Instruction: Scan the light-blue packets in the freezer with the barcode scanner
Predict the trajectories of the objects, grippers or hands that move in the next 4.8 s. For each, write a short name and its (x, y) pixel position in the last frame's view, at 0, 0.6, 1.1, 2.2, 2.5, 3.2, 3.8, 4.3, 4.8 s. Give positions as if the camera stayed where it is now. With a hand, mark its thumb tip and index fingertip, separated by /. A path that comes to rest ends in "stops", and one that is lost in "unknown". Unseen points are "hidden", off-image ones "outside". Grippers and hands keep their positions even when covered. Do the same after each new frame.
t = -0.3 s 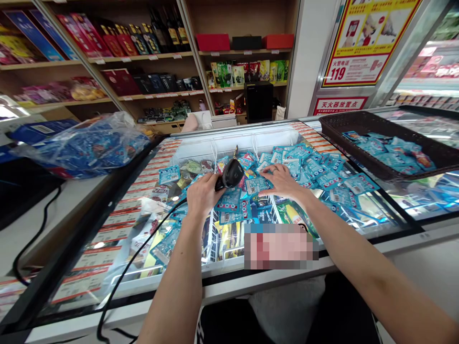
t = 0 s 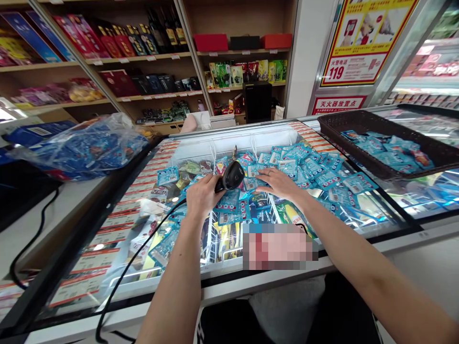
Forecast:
black barcode scanner: (231, 178) (226, 174) (233, 177) (239, 181) (239, 180) (220, 171) (215, 169) (215, 170) (218, 171)
light-blue packet: (255, 180) (253, 171) (266, 167) (265, 160) (263, 162) (273, 165) (273, 165) (273, 165) hidden
light-blue packet: (232, 211) (232, 211) (232, 211) (232, 211) (232, 211) (232, 211) (232, 211) (239, 209) (255, 181)
left hand: (225, 189)/(222, 178) (221, 186)/(217, 176) (226, 189)/(225, 178) (231, 191)/(230, 181) (230, 191)/(229, 180) (216, 184)/(211, 175) (213, 182)/(207, 174) (211, 183)/(206, 174) (214, 184)/(209, 175)
right hand: (257, 189)/(255, 179) (263, 177)/(258, 174) (273, 164)/(270, 159) (273, 164)/(276, 164) (271, 166)/(274, 166) (285, 164)/(286, 154) (247, 207)/(242, 196) (248, 205)/(249, 194) (264, 175)/(266, 172)

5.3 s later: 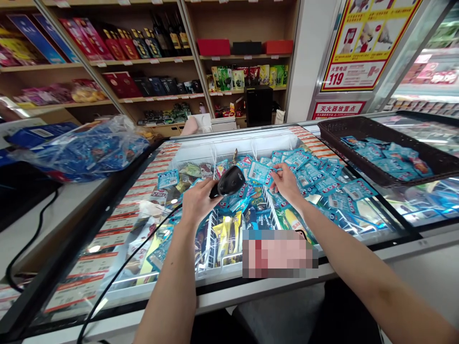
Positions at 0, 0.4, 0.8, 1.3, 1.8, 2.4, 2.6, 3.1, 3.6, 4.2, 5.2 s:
black barcode scanner: (229, 183) (232, 184) (235, 187) (235, 188) (237, 190) (232, 188) (230, 190) (229, 190) (231, 196) (236, 196) (231, 198)
light-blue packet: hidden hidden hidden hidden hidden hidden hidden (245, 172) (256, 176) stops
left hand: (221, 193)/(219, 184) (223, 195)/(223, 185) (225, 197)/(226, 186) (226, 198)/(226, 188) (228, 198)/(229, 188) (223, 196)/(224, 187) (218, 199)/(221, 189) (219, 201)/(220, 191) (220, 206)/(222, 195) (225, 206)/(226, 197) (219, 210)/(221, 198)
right hand: (272, 173)/(272, 170) (271, 173)/(272, 169) (271, 173)/(273, 169) (271, 173)/(272, 169) (273, 173)/(269, 168) (267, 177)/(259, 172) (251, 180)/(244, 176) (248, 179)/(248, 168) (265, 179)/(265, 168) stops

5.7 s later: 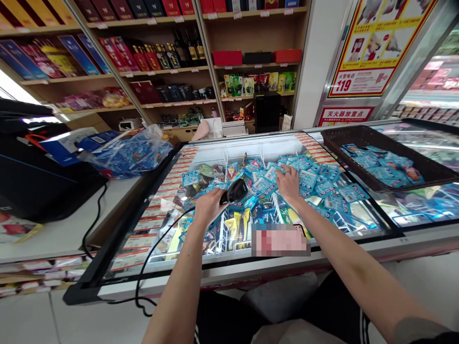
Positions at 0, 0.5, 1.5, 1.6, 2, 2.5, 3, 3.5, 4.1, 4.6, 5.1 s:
black barcode scanner: (235, 192) (233, 193) (231, 196) (233, 195) (240, 194) (248, 200) (252, 200) (252, 200) (254, 198) stops
light-blue packet: hidden (249, 184) (257, 186) (260, 184) (273, 179) (272, 184) stops
left hand: (227, 201)/(227, 192) (225, 203)/(226, 194) (225, 205)/(224, 196) (225, 205)/(225, 196) (231, 204)/(231, 195) (240, 210)/(240, 200) (243, 210)/(244, 200) (243, 209)/(243, 200) stops
right hand: (277, 178)/(275, 172) (256, 187)/(253, 181) (258, 181)/(258, 180) unknown

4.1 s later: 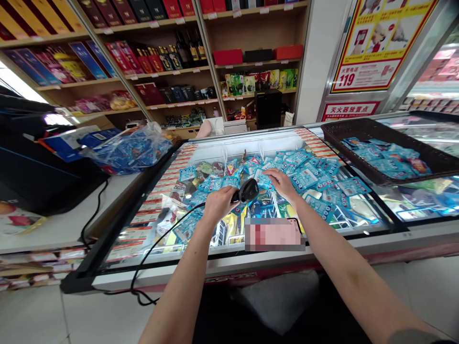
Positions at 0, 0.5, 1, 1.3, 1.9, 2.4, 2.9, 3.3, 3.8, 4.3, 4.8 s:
black barcode scanner: (247, 191) (247, 191) (246, 189) (249, 189) (239, 183) (233, 177) (231, 178) (240, 179) (248, 182) (250, 185) (251, 186)
light-blue packet: hidden hidden hidden hidden (237, 201) (237, 201) (246, 189) (278, 165) (275, 167) (270, 171) (270, 171)
left hand: (237, 200)/(238, 191) (237, 200)/(238, 191) (237, 199)/(237, 190) (240, 198)/(240, 190) (230, 192)/(231, 184) (227, 187)/(225, 179) (226, 189)/(224, 180) (233, 188)/(232, 180) (240, 189)/(240, 181) (241, 192)/(242, 184) (242, 194)/(243, 185)
right hand: (271, 176)/(262, 174) (271, 176)/(262, 174) (272, 176)/(264, 172) (272, 176)/(263, 172) (263, 183)/(265, 170) (260, 178)/(261, 175) (245, 197)/(250, 184) (279, 167)/(288, 157) (275, 173)/(281, 160) (276, 173)/(275, 163) (275, 172)/(275, 164)

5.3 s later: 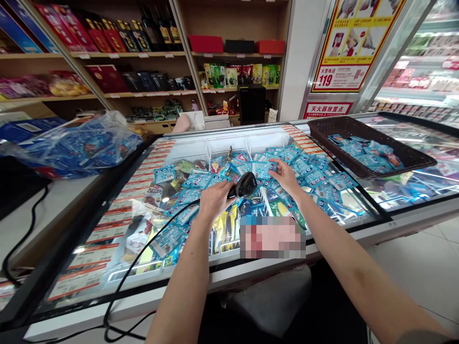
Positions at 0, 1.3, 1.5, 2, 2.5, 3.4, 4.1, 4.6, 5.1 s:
black barcode scanner: (244, 185) (211, 174) (205, 172) (202, 172) (208, 172) (235, 183) (238, 183) (239, 183) (230, 179)
light-blue packet: (264, 170) (251, 174) (251, 174) hidden hidden hidden hidden hidden hidden
light-blue packet: hidden hidden hidden (229, 177) (234, 176) (262, 167) (261, 168) (261, 168) (265, 165)
left hand: (235, 195)/(236, 186) (209, 186)/(204, 180) (204, 183)/(198, 178) (201, 182)/(195, 178) (207, 184)/(201, 178) (227, 192)/(226, 184) (231, 193)/(229, 184) (232, 193)/(230, 185) (224, 190)/(221, 181)
right hand: (270, 171)/(270, 160) (259, 183)/(259, 174) (259, 178)/(259, 173) (225, 180)/(224, 174) (236, 178)/(240, 169) (269, 164)/(272, 164) (268, 166)/(270, 163) (268, 166)/(270, 163) (275, 164)/(273, 157)

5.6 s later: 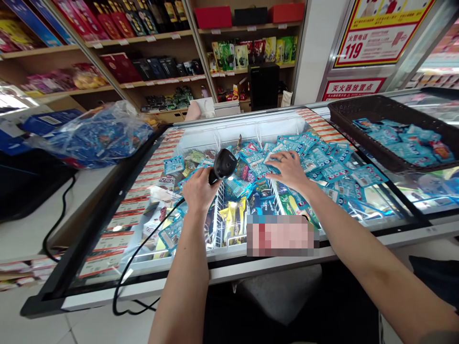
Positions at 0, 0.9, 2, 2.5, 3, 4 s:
black barcode scanner: (223, 165) (194, 165) (200, 167) (207, 169) (228, 171) (243, 168)
light-blue packet: hidden hidden (240, 160) (248, 147) (270, 148) (269, 152)
left hand: (220, 178)/(214, 171) (195, 178)/(187, 172) (198, 179)/(191, 172) (203, 181)/(198, 173) (220, 182)/(218, 173) (236, 179)/(233, 171)
right hand: (268, 173)/(267, 163) (238, 174)/(231, 170) (236, 165)/(242, 156) (253, 149)/(254, 148) (278, 148)/(278, 144) (277, 152)/(277, 149)

